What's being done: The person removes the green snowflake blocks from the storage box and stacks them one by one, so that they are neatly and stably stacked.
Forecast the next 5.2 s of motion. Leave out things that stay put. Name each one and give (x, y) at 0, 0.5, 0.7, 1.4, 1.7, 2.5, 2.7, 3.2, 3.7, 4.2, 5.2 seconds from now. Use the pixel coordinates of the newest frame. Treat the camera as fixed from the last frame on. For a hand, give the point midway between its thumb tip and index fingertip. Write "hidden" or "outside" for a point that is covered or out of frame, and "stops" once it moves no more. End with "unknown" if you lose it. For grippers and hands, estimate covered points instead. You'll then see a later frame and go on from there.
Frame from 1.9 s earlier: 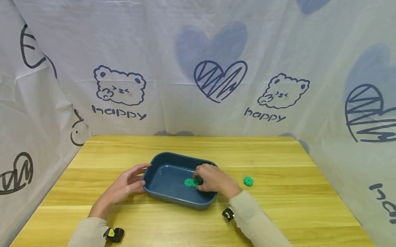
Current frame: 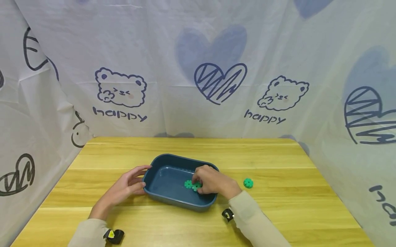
green snowflake block: (196, 187) (204, 179) (211, 177) (238, 175) (244, 176) (248, 180) stops
right hand: (193, 184) (201, 178) (207, 176) (233, 174) (239, 175) (242, 178) stops

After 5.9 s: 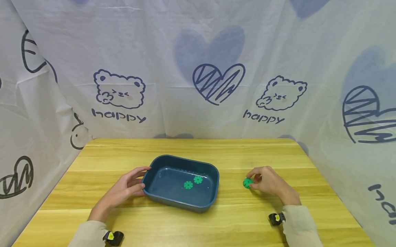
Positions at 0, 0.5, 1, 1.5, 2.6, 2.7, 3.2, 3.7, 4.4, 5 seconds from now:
right hand: (243, 179) (243, 180) (244, 180) (244, 179) (228, 174) (224, 174) (205, 174) (194, 180) (186, 182) (186, 183)

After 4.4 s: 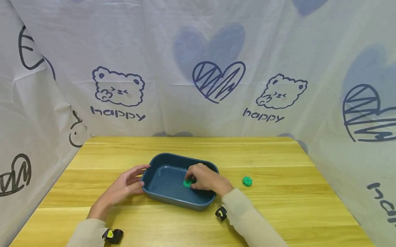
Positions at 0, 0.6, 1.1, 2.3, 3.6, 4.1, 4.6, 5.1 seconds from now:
green snowflake block: (187, 183) (187, 186) (188, 185) (207, 174) (239, 174) (245, 175) (247, 178) (247, 179)
right hand: (186, 181) (186, 181) (186, 181) (205, 173) (237, 173) (243, 174) stops

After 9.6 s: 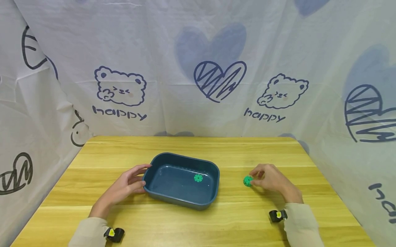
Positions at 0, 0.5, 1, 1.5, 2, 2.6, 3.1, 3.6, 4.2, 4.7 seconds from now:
green snowflake block: (198, 178) (198, 178) (198, 178) (198, 178) (199, 178) (198, 181) (195, 184) (194, 183) (205, 175) (220, 171)
right hand: (246, 176) (232, 172) (211, 170) (199, 175) (197, 177) (195, 178) (194, 180) (193, 179) (204, 173) (218, 171)

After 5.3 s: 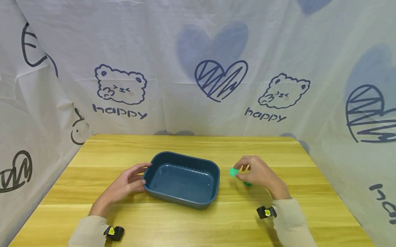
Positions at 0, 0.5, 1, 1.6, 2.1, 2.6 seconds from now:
green snowflake block: (234, 172) (243, 174) (247, 176) (249, 178) (249, 178) hidden
right hand: (232, 171) (240, 172) (245, 174) stops

